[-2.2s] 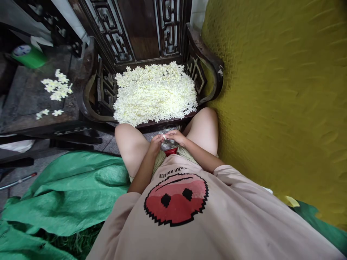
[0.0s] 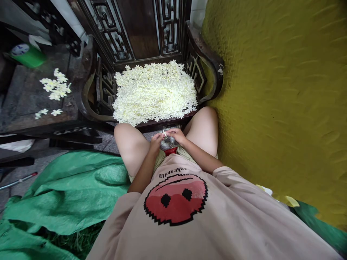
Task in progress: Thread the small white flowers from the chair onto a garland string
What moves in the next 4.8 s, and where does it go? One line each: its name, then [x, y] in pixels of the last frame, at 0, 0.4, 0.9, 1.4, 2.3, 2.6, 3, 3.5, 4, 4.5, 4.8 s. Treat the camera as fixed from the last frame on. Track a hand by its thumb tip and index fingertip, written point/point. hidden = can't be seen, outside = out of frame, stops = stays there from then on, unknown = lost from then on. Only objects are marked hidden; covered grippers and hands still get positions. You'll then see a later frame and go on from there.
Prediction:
right hand: [165, 133]/[165, 133] [165, 133]/[165, 133] [165, 133]/[165, 133] [165, 133]/[165, 133] [167, 132]/[165, 134] [164, 133]/[163, 132] [165, 135]/[164, 135] [167, 132]/[167, 133] [172, 129]/[174, 130] [165, 133]/[165, 132] [165, 133]/[166, 134]

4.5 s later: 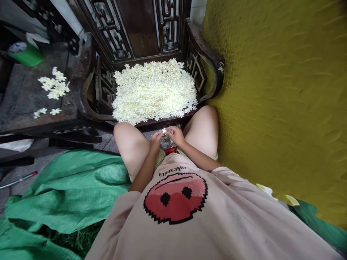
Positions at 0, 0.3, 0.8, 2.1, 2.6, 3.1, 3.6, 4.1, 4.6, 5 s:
small bunch of white flowers: hidden hidden hidden hidden [177, 123] [169, 131] [173, 137] [172, 132] stops
right hand: [165, 132]/[165, 131] [165, 132]/[166, 133] [164, 133]/[165, 134] [165, 132]/[165, 134] [178, 126]/[178, 126] [172, 130]/[171, 129] [166, 130]/[169, 132] [164, 133]/[165, 134] stops

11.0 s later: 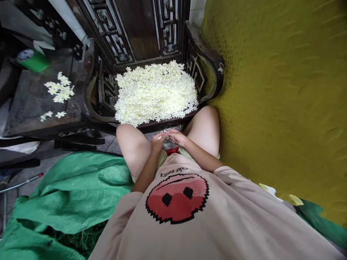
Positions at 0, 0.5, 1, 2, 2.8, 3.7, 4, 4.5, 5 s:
left hand: [167, 133]/[165, 134] [163, 132]/[162, 134] [164, 134]/[164, 135] [157, 131]/[163, 132] [160, 131]/[164, 131] [165, 134]/[165, 136] [164, 133]/[163, 136] [165, 135]/[164, 136] [161, 133]/[160, 135]
right hand: [166, 132]/[169, 134] [169, 128]/[172, 130] [171, 130]/[170, 130] [164, 134]/[166, 135] [164, 134]/[164, 134] [165, 133]/[166, 135] [164, 133]/[165, 133] [165, 134]/[166, 135] [174, 126]/[176, 127]

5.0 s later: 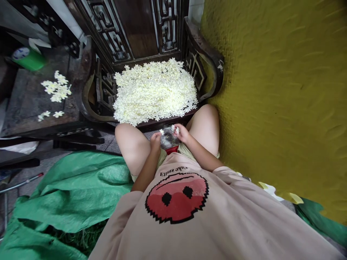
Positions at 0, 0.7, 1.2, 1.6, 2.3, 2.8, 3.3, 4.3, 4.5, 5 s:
small bunch of white flowers: [177, 131] [173, 134] [172, 132] [173, 130] [172, 130] [173, 130] [171, 134] [171, 136] stops
right hand: [174, 124]/[175, 126] [169, 130]/[169, 130] [165, 132]/[165, 132] [164, 132]/[165, 132] [165, 131]/[165, 132] [165, 131]/[165, 132] [164, 134]/[165, 135] [169, 130]/[167, 131] [168, 129]/[167, 131] [166, 133]/[166, 132]

